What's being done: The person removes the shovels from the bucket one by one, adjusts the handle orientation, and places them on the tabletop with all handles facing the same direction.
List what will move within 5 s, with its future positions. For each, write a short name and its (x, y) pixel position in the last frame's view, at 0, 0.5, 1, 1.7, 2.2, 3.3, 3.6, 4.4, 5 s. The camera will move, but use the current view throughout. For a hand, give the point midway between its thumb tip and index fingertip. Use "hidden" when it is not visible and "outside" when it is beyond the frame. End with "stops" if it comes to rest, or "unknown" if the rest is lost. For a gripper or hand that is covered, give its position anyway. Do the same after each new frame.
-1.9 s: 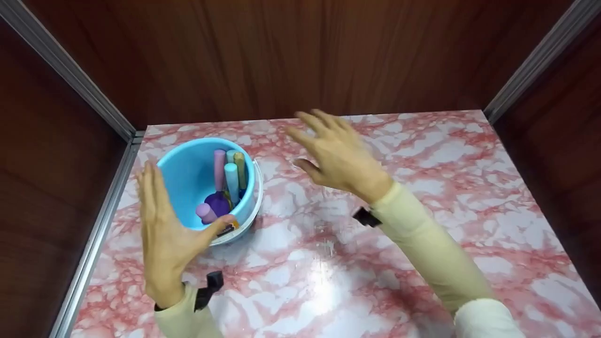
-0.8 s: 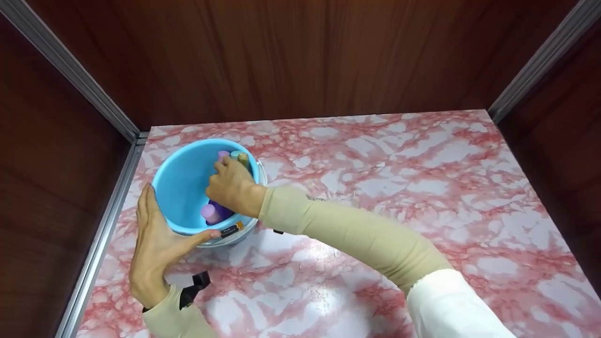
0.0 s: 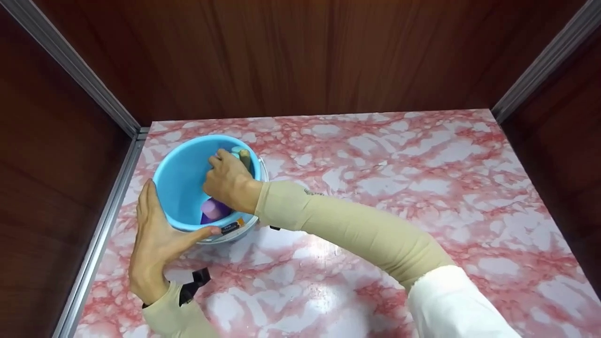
light blue pointed shovel: hidden (234, 175) (239, 159) (261, 143) (289, 159) (297, 193) (296, 197) (296, 205) (297, 206)
right hand: (230, 191) (236, 172) (260, 146) (294, 148) (308, 184) (299, 210) (298, 214) stops

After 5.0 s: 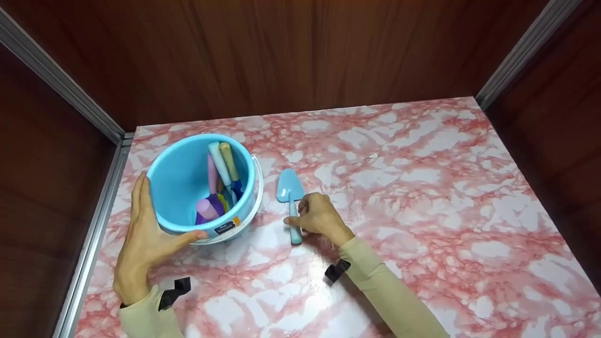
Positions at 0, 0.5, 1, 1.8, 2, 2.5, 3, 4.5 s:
dark blue shovel with wooden handle: (235, 179) (235, 179) (235, 179) (237, 169) (237, 167) (238, 162) (240, 164) (243, 157)
right hand: (296, 214) (280, 165) (228, 159) (228, 179) (224, 173) (226, 169) (230, 173) (267, 153)

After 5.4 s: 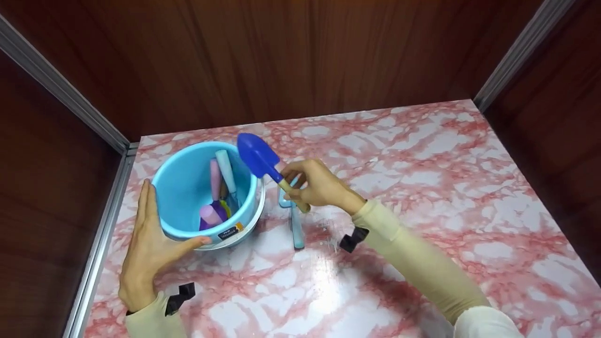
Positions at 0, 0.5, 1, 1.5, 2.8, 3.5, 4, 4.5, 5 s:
dark blue shovel with wooden handle: (271, 172) (298, 185) (307, 194) (320, 200) (324, 208) (323, 209) (321, 220) stops
right hand: (286, 187) (304, 197) (311, 202) (321, 208) (329, 213) (328, 207) (305, 178) (254, 158) (224, 174)

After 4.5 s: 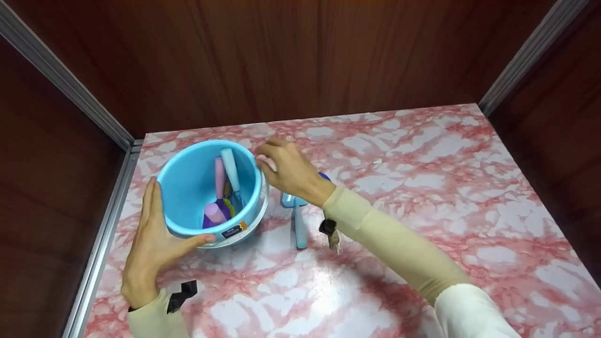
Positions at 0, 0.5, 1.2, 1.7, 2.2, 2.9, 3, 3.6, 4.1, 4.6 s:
light blue rounded shovel: (235, 183) (235, 183) (236, 165) (239, 167) (242, 165) (237, 168) (241, 166) (256, 155) (265, 149) (288, 160)
right hand: (259, 157) (229, 173) (231, 184) (238, 189) (238, 182) (244, 159) (249, 154) (277, 147) (291, 154) (307, 172)

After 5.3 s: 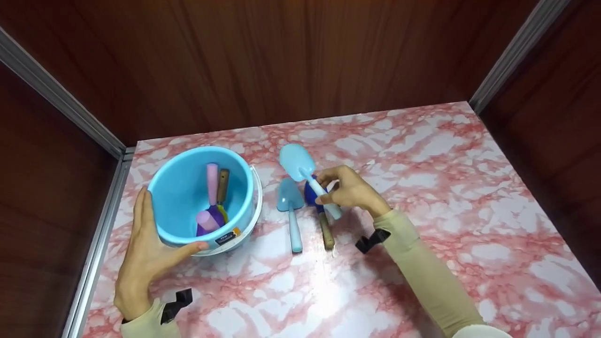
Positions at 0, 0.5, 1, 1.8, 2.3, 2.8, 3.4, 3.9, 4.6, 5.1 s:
light blue rounded shovel: (309, 178) (330, 185) (336, 188) (350, 196) (350, 200) (351, 200) (349, 202) (340, 195) stops
right hand: (320, 192) (334, 196) (342, 196) (349, 202) (349, 203) (350, 206) (350, 210) (350, 203) (297, 162) (249, 166)

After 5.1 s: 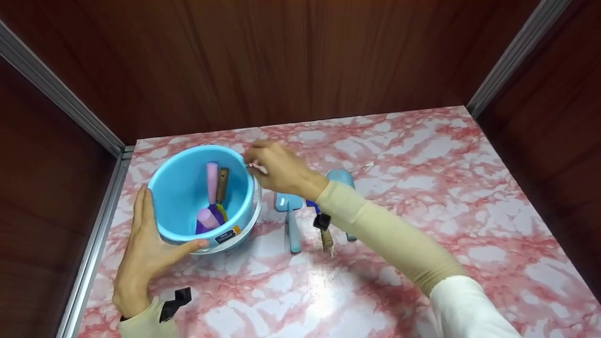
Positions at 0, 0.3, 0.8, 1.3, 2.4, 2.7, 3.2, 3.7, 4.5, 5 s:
purple shovel with pink handle: (212, 198) (212, 198) (212, 198) (212, 197) (215, 197) (214, 190) (216, 181) (219, 175) (266, 146) (302, 154)
right hand: (250, 165) (221, 174) (202, 194) (219, 194) (222, 183) (222, 175) (232, 164) (248, 169) (288, 162) (317, 174)

